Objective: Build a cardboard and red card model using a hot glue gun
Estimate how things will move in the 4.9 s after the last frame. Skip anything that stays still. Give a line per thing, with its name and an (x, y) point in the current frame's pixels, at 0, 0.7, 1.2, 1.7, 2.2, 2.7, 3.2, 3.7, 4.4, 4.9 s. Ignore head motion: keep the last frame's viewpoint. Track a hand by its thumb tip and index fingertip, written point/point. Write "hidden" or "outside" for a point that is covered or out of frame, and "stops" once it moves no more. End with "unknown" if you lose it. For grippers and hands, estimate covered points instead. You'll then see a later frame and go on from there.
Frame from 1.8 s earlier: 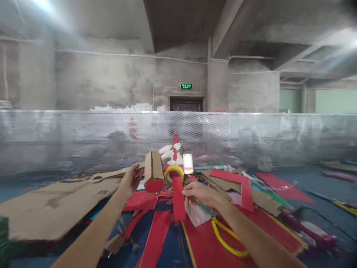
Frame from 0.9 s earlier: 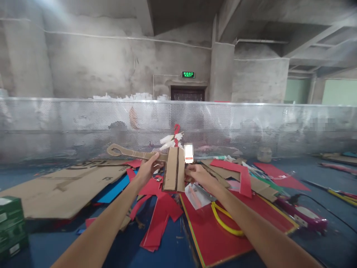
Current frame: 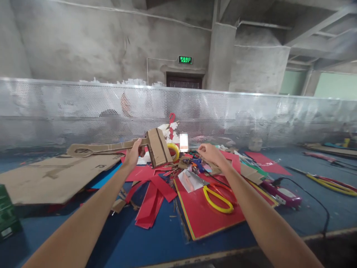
cardboard hammer model: (157, 147) (159, 147) (161, 150) (164, 152) (168, 155) (168, 154) (165, 154) (167, 155) (164, 154) (162, 154)
blue hot glue gun: (197, 163) (197, 158) (199, 133) (191, 144) (192, 143) (192, 143) (187, 148) (190, 145) (184, 150) (182, 154)
left hand: (141, 139)/(141, 151) (144, 139)/(143, 151) (148, 141)/(146, 152) unknown
right hand: (199, 152)/(199, 153) (199, 158)/(200, 156) (196, 142)/(199, 142) (185, 146)/(187, 152) (186, 144)/(188, 147) (185, 145)/(187, 146) (182, 150)/(188, 152) (184, 147)/(186, 147) (180, 153)/(183, 155) (177, 157)/(182, 161)

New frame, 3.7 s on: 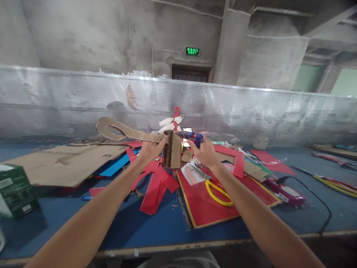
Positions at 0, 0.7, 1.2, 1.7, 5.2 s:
cardboard hammer model: (171, 148) (168, 147) (166, 147) (165, 147) (156, 167)
blue hot glue gun: (195, 138) (189, 143) (187, 147) (186, 149) (181, 141)
left hand: (166, 137)/(167, 142) (161, 137)/(160, 144) (158, 137)/(157, 144) (157, 137)/(156, 144) (176, 143)/(172, 142)
right hand: (188, 141)/(190, 140) (184, 146)/(187, 148) (181, 150)/(185, 154) (181, 151)/(185, 152) (176, 142)/(178, 140)

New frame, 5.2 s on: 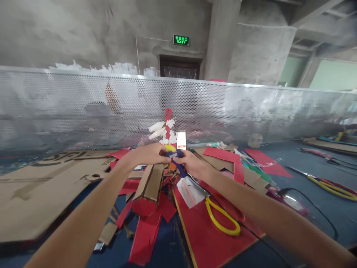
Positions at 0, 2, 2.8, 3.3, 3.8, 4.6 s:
long translucent glue stick: hidden hidden hidden (217, 129) (208, 142) (209, 140)

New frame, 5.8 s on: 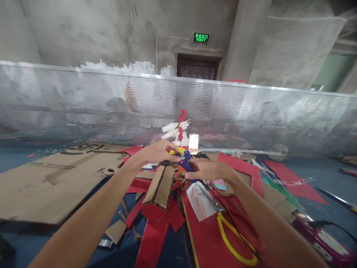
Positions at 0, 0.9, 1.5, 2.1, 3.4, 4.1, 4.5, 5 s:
cardboard hammer model: (159, 188) (158, 186) (158, 185) (175, 161) (167, 160) (168, 160) (165, 157) (164, 157)
blue hot glue gun: (185, 161) (192, 158) (197, 153) (205, 145) (200, 149) (200, 150) (195, 155) (197, 151)
long translucent glue stick: (223, 151) (234, 153) (243, 153) (264, 157) (259, 178) (259, 179) (261, 166) (233, 143)
left hand: (183, 160)/(182, 161) (145, 178)/(139, 186) (156, 162)/(153, 172) (166, 143)/(167, 147) (161, 143)/(162, 146) (161, 143)/(163, 146) (155, 140)/(158, 144) (154, 139)/(157, 145)
right hand: (183, 178)/(189, 174) (183, 162)/(190, 169) (189, 158)/(192, 163) (198, 148)/(198, 156) (193, 151)/(194, 155) (193, 151)/(196, 156) (190, 159)/(190, 160) (210, 136)/(197, 138)

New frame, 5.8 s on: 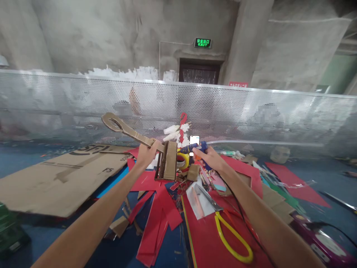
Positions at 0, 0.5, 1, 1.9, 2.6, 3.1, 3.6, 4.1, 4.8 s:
blue hot glue gun: (197, 148) (192, 154) (190, 157) (189, 160) (186, 163) (187, 164) (189, 161) stops
long translucent glue stick: (245, 142) (255, 166) (255, 158) (253, 160) (253, 162) (254, 158) (230, 139) (243, 140) (253, 168)
left hand: (159, 142)/(160, 148) (158, 142)/(159, 148) (154, 141)/(156, 145) stops
right hand: (192, 149)/(194, 159) (187, 154)/(196, 163) (185, 159)/(197, 167) (184, 163)/(193, 170) (182, 167)/(189, 170) (183, 167)/(194, 171) (197, 146)/(189, 150) (198, 144)/(186, 149) (184, 159)/(191, 165)

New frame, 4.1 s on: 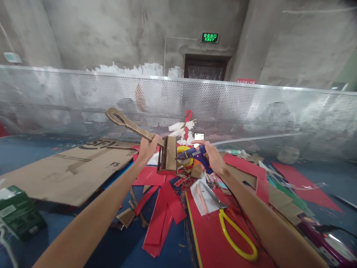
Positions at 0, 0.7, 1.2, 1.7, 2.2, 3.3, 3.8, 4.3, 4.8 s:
blue hot glue gun: (195, 153) (195, 155) (194, 156) (193, 158) (190, 163) (190, 162) (193, 156) (196, 151) (201, 144)
long translucent glue stick: (251, 138) (261, 167) (265, 169) (265, 162) (261, 169) (261, 169) (245, 154) (252, 148) (266, 156)
right hand: (204, 141)/(191, 145) (189, 155)/(196, 162) (188, 156)/(194, 163) (187, 160)/(193, 166) (182, 165)/(191, 170) (183, 165)/(193, 170) (196, 149)/(196, 153) (207, 139)/(196, 142) (194, 147)/(198, 155)

